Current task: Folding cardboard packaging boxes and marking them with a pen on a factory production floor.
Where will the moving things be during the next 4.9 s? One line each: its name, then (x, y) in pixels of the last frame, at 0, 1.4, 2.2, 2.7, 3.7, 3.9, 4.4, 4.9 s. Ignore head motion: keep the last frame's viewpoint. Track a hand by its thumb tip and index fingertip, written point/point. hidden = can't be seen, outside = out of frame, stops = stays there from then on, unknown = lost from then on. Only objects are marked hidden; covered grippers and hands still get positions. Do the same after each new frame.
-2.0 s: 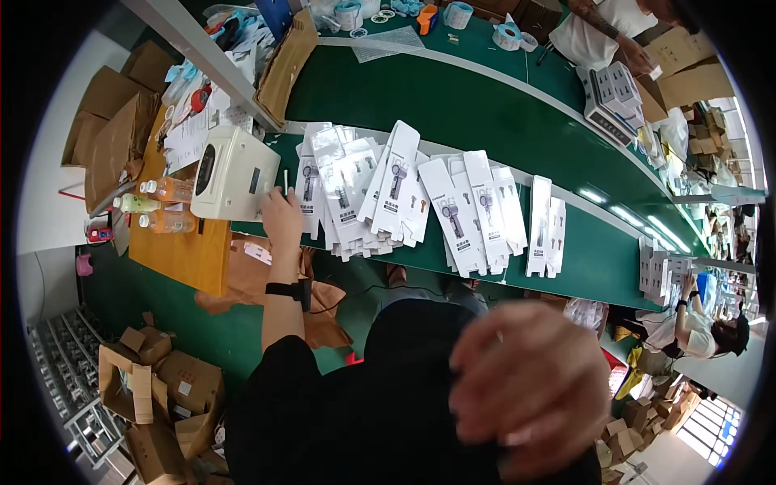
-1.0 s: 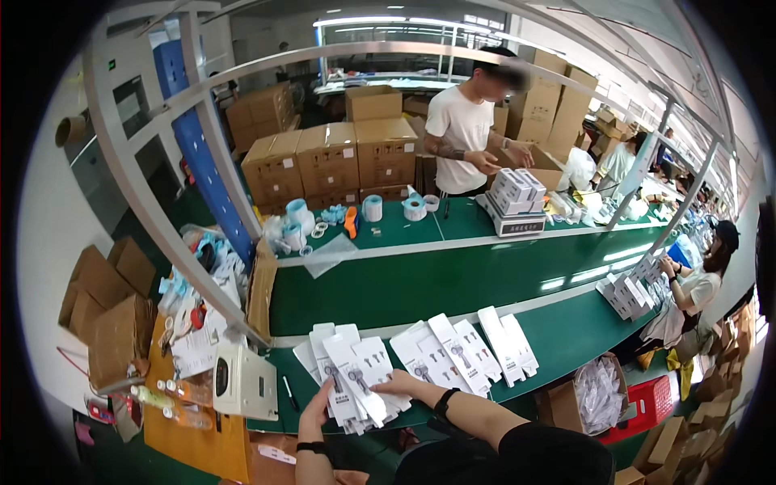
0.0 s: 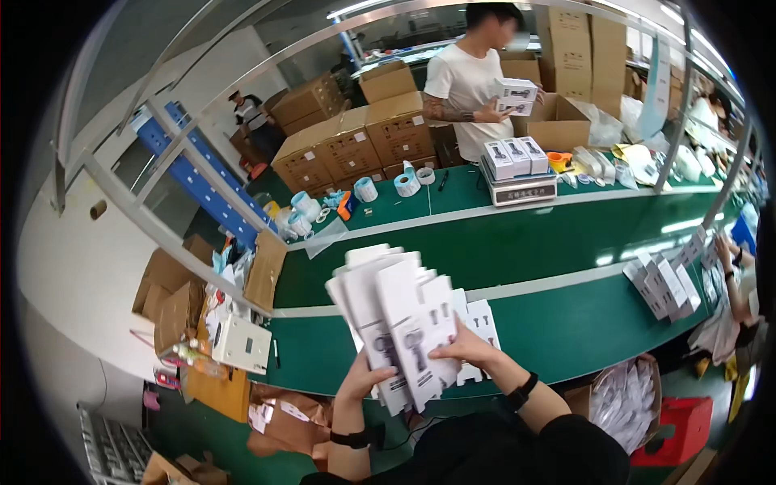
stack of flat white box blanks: (398, 325) (607, 319) stops
left hand: (394, 369)/(392, 338) (573, 349)/(579, 328) (572, 365)/(577, 329) (574, 371)/(576, 335) (569, 381)/(578, 353) (572, 381)/(580, 357) (602, 337)/(608, 316) (614, 329)/(611, 290)

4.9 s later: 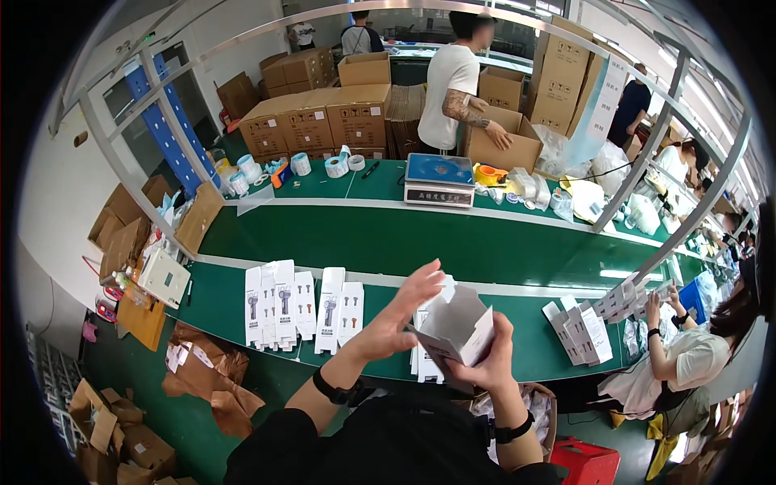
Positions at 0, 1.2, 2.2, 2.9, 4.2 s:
white printed product box: (456, 333) (481, 344) (575, 330) stops
white printed product box: hidden hidden hidden (480, 349) (425, 327)
left hand: (435, 330)/(439, 289) (472, 350)/(482, 329) (431, 376)/(444, 348) (426, 352)/(431, 330) (429, 342)/(441, 328)
right hand: (445, 367)/(485, 305) (485, 345)/(493, 318) (532, 353)/(545, 345) (433, 370)/(458, 320) (436, 336)/(449, 316)

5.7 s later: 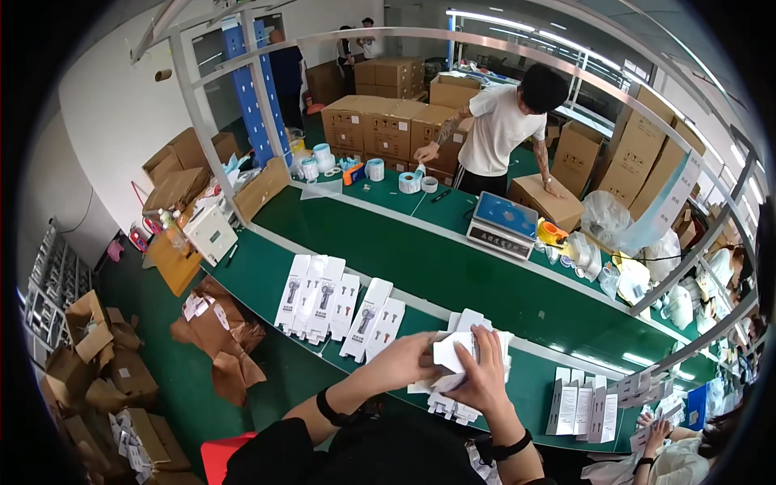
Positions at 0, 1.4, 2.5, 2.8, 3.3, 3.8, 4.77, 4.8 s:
white printed product box: (467, 358) (475, 381) (566, 400) stops
white printed product box: hidden hidden (469, 365) (496, 370) (476, 360) (485, 349) (497, 349) (507, 354)
left hand: (439, 358)/(444, 334) (468, 397)/(481, 373) (447, 406)/(465, 393) (471, 380)/(482, 365) (453, 383)/(473, 341) (478, 348)/(488, 332) (466, 396)/(492, 367) (464, 394)/(488, 364)
right hand: (445, 385)/(470, 335) (480, 392)/(495, 369) (501, 407)/(519, 393) (459, 388)/(514, 353) (459, 378)/(492, 336) (490, 357)/(498, 334) (484, 392)/(516, 366) (498, 393)/(527, 370)

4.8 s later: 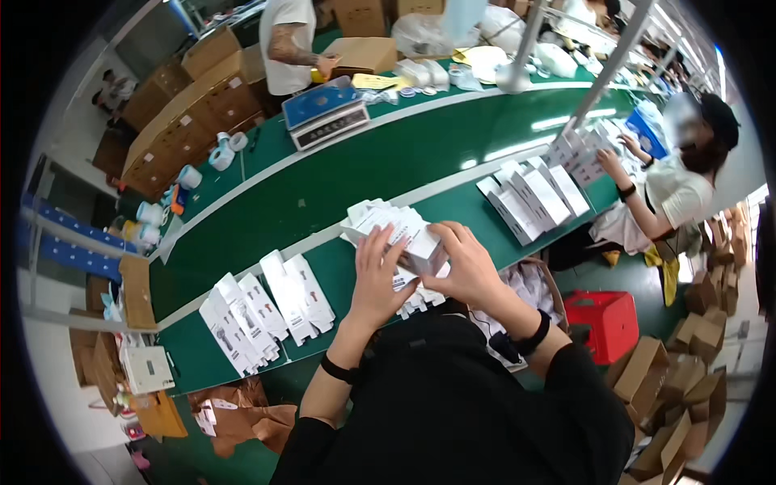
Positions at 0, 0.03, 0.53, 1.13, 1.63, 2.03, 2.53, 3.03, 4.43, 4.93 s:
white printed product box: (403, 239) (419, 232) (529, 208) stops
white printed product box: hidden hidden hidden (430, 263) (398, 273) (412, 247) (428, 257) (419, 270) (509, 213) (509, 213)
white printed product box: hidden hidden hidden hidden hidden hidden hidden hidden (386, 255) (336, 290)
left hand: (424, 293)/(419, 253) (422, 291)/(415, 251) (416, 323)/(426, 293) (405, 292)/(409, 266) (372, 300)/(347, 241) (397, 255)/(394, 228) (409, 267)/(412, 249) (421, 294)/(411, 241) (370, 266)/(368, 253) (347, 323)/(329, 275)
right hand: (434, 279)/(442, 233) (449, 267)/(457, 226) (500, 262)/(507, 251) (420, 309)/(426, 245) (393, 304)/(394, 231) (412, 251)/(407, 220) (427, 263)/(415, 234) (419, 284)/(431, 237) (382, 298)/(378, 231) (339, 312)/(345, 254)

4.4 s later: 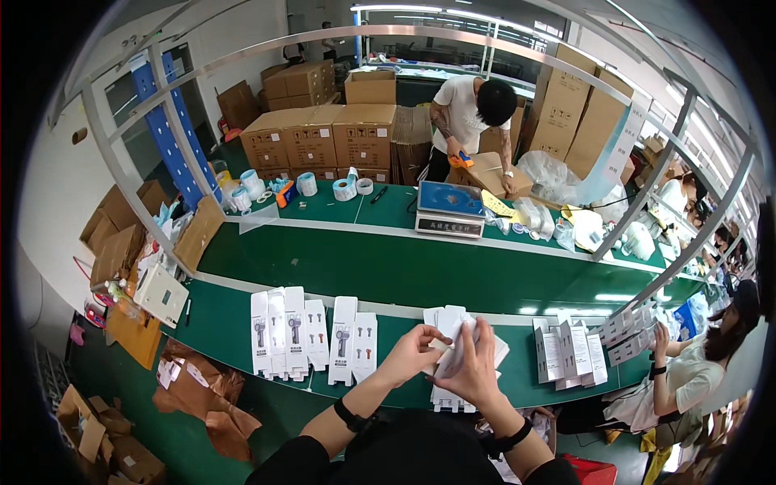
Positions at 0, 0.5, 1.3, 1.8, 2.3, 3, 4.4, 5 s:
white printed product box: (458, 344) (417, 351) (444, 391) (462, 382) (510, 345) (532, 354) (542, 361) (542, 361)
white printed product box: hidden hidden hidden hidden hidden hidden (490, 356) (500, 378)
left hand: (441, 347)/(441, 336) (413, 381)/(417, 338) (439, 392)/(451, 381) (454, 391)/(460, 360) (457, 399)/(470, 363) (457, 390)/(465, 377) (481, 384)/(495, 348) (491, 372)/(498, 366)
right hand: (435, 376)/(465, 323) (420, 369)/(441, 328) (447, 396)/(456, 371) (463, 388)/(475, 363) (507, 380)/(520, 360) (525, 388)/(539, 370) (505, 369)/(512, 334) (509, 377)/(514, 354)

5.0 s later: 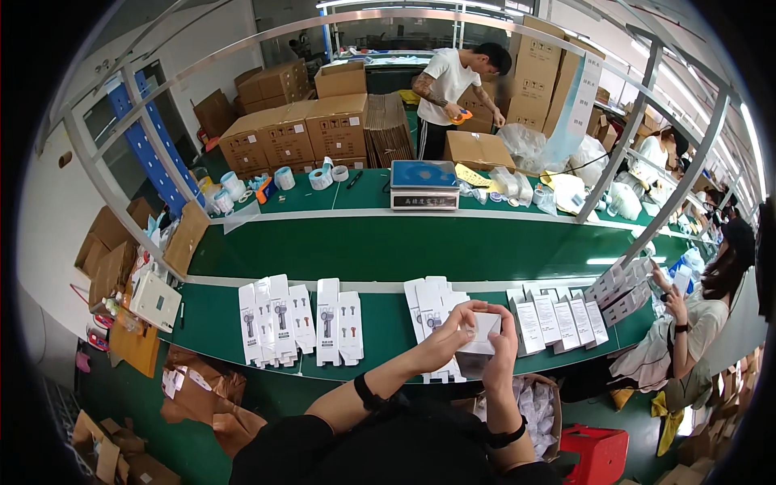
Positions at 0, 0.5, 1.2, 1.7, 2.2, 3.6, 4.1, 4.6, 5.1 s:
white printed product box: (480, 336) (468, 350) (514, 330) stops
left hand: (471, 331)/(478, 324) (454, 376)/(473, 331) (421, 377)/(436, 351) (424, 378)/(437, 352) (437, 364)/(453, 334) (329, 466)/(317, 474) (277, 415)/(254, 396) (249, 447)/(236, 433) (259, 433)/(264, 397)
right hand: (489, 333)/(492, 310) (468, 353)/(486, 323) (567, 420)/(573, 408) outside (595, 477)/(617, 483) (632, 434)/(646, 419) (682, 421)/(687, 409) (665, 443)/(664, 437) (666, 438)/(659, 431)

